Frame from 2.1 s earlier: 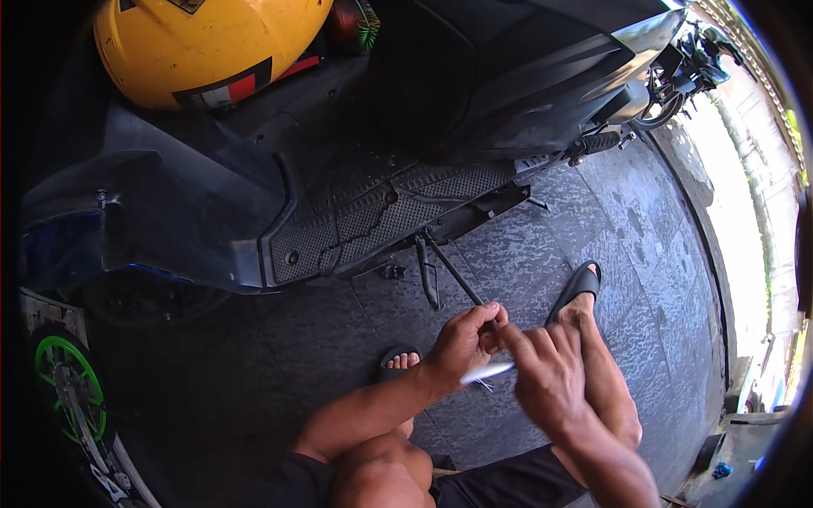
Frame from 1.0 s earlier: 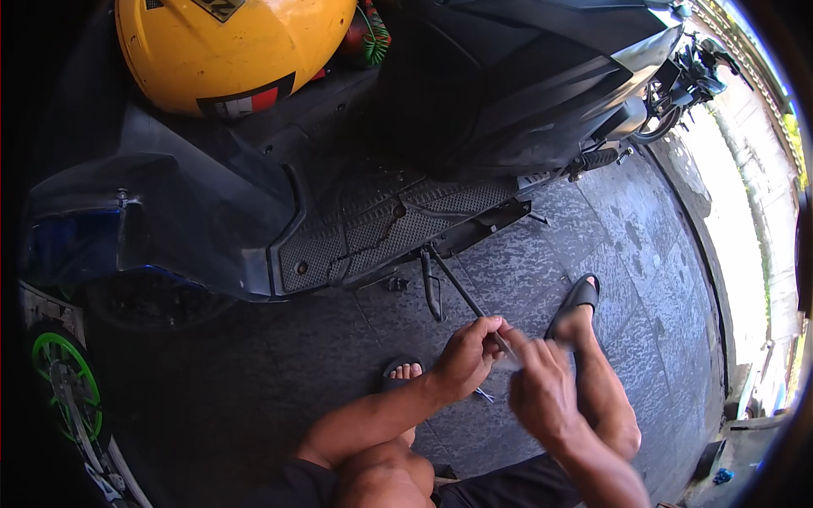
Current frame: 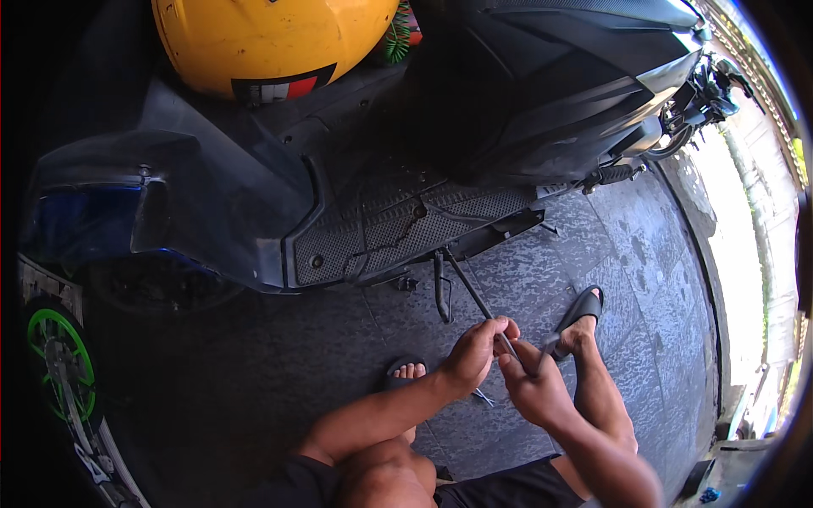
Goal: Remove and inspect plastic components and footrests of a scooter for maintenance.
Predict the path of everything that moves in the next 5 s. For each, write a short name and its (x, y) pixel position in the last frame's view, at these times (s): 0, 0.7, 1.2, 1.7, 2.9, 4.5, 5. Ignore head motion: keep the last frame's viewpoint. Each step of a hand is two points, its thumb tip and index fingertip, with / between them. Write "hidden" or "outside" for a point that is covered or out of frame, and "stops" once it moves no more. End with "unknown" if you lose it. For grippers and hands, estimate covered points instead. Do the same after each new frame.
left hand: (499, 321)/(510, 336) (500, 315)/(507, 332) (506, 315)/(513, 334) (519, 323)/(526, 341) (507, 316)/(515, 336) (515, 296)/(522, 316) (521, 330)/(522, 348)
right hand: (507, 371)/(514, 348) (519, 381)/(518, 341) (513, 382)/(525, 341) (531, 360)/(527, 353) (534, 369)/(516, 352) (543, 398)/(545, 369) (532, 380)/(512, 352)

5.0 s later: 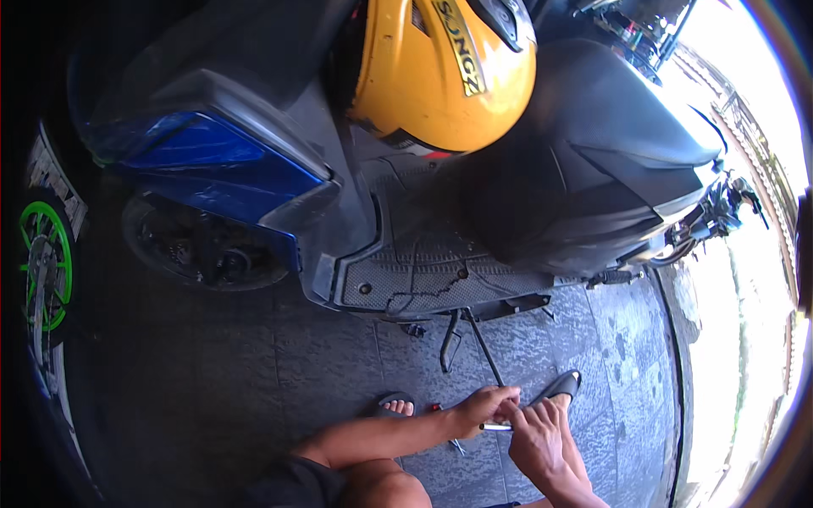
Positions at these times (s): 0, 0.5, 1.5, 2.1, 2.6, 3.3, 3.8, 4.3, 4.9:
metal T-handle socket wrench: (495, 375) (495, 376) (497, 373) (481, 404) (462, 425) (460, 433) (485, 444) stops
left hand: (517, 389)/(515, 404) (511, 391)/(513, 404) (517, 387)/(519, 403) (487, 439)/(475, 450) (454, 450)/(441, 452) (455, 440)/(443, 442) (443, 334)/(447, 340) (436, 305)/(454, 314) (436, 302)/(456, 313)
right hand: (518, 430)/(508, 404) (514, 431)/(500, 405) (521, 461)/(520, 460) (495, 351)/(499, 345) (460, 316)/(470, 314) (479, 321)/(478, 319) (471, 304)/(468, 306) (471, 307)/(473, 302) (479, 302)/(482, 303)

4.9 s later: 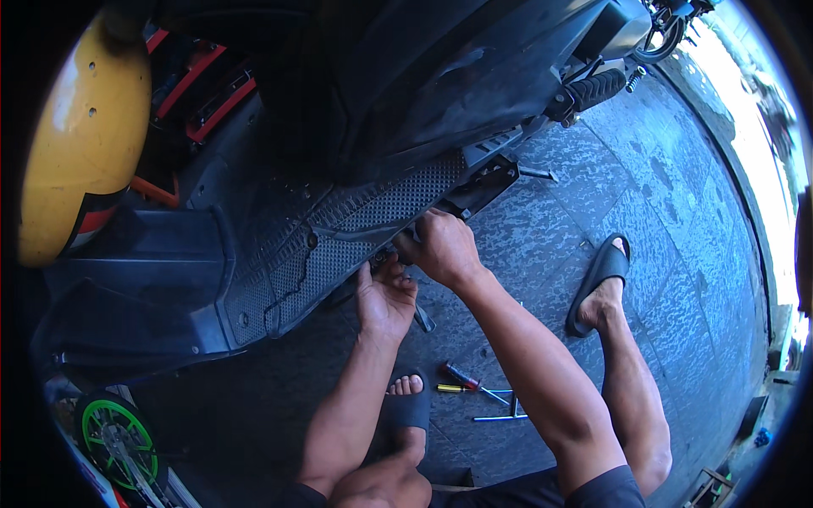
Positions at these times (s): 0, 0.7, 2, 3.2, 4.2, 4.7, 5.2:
black side-stand switch with cable: (409, 241) (401, 244) (386, 234) hidden (354, 221) (342, 257) (342, 254)
left hand: (363, 257)/(392, 256) (363, 256)/(393, 252) (370, 268)/(354, 252) (352, 297)/(347, 285) (310, 273)/(301, 209) (360, 302)/(362, 300) (326, 251)/(350, 242)
right hand: (401, 234)/(414, 228) (484, 356)/(485, 351) (400, 241)/(404, 224) (365, 240)/(373, 234) (363, 241)/(370, 237) (360, 278)/(372, 278) (375, 280)/(372, 255)

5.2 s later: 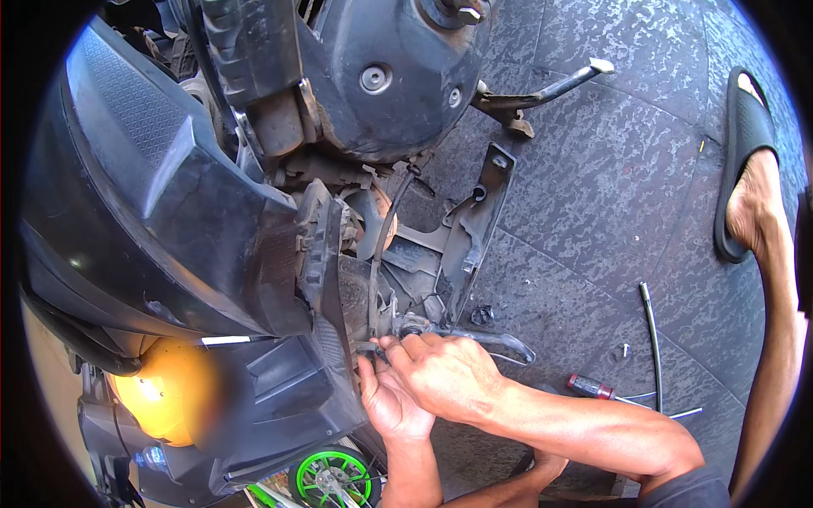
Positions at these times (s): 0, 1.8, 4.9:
left hand: (358, 359)/(375, 341) (421, 418)/(444, 420) unknown
right hand: (408, 371)/(400, 343) (372, 371)/(377, 362) (626, 370)/(634, 355)

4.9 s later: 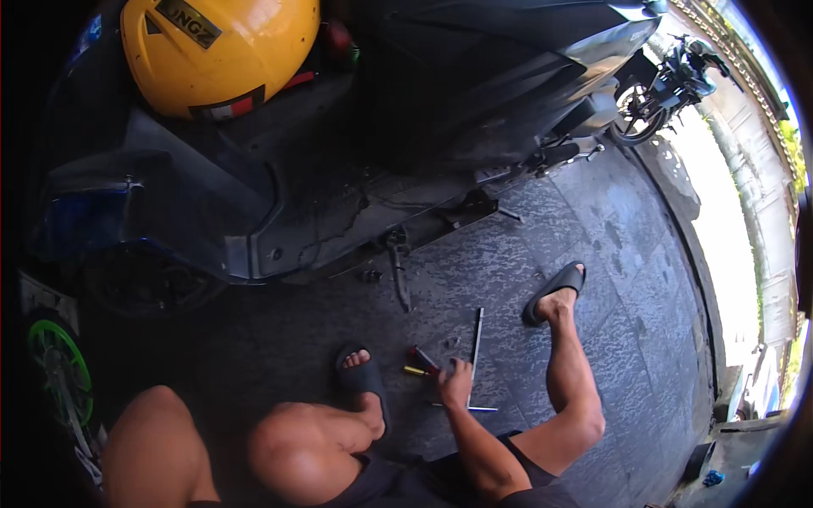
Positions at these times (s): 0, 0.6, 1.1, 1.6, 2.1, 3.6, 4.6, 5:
yellow-handled screwdriver: (423, 372) (423, 372) (423, 372) (423, 372) (423, 372) (423, 372) (414, 376) (457, 333)
right hand: (444, 368)/(453, 359) (440, 359)/(446, 358) (406, 248)/(416, 239) (519, 290)/(523, 283) (583, 394)/(579, 387) (478, 359)/(478, 358) (422, 379)/(425, 376) (464, 337)/(468, 339)

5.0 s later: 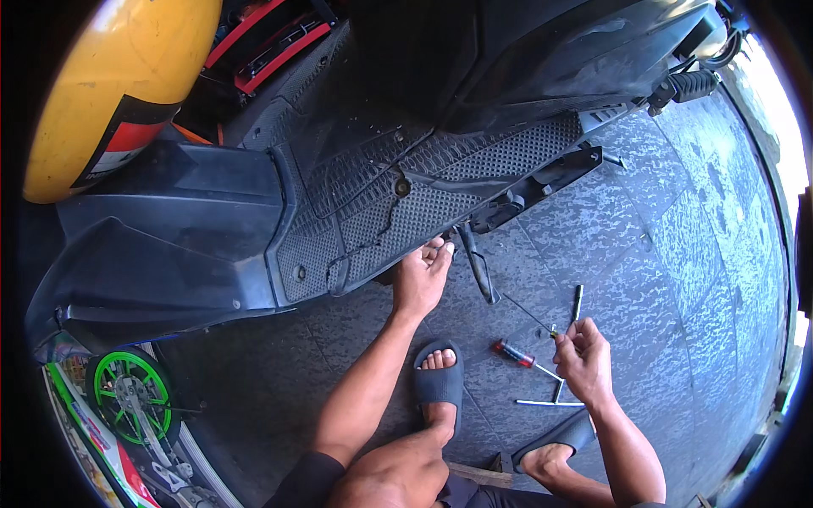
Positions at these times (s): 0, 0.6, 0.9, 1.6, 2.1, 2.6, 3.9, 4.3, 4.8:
yellow-handled screwdriver: (550, 331) (516, 294) (492, 279) (472, 277) (534, 342) hidden hidden hidden hidden
left hand: (449, 247)/(441, 238) (437, 240)/(432, 234) (436, 237)/(433, 234) (455, 246)/(459, 249) (435, 262)/(438, 259) unknown
right hand: (559, 339)/(563, 340) (524, 302)/(517, 294) (503, 287)/(492, 280) (473, 282)/(462, 296) (538, 347)/(534, 354) (603, 374)/(596, 365) (238, 377)/(240, 372) (143, 305)/(142, 302) (137, 179)/(146, 179)

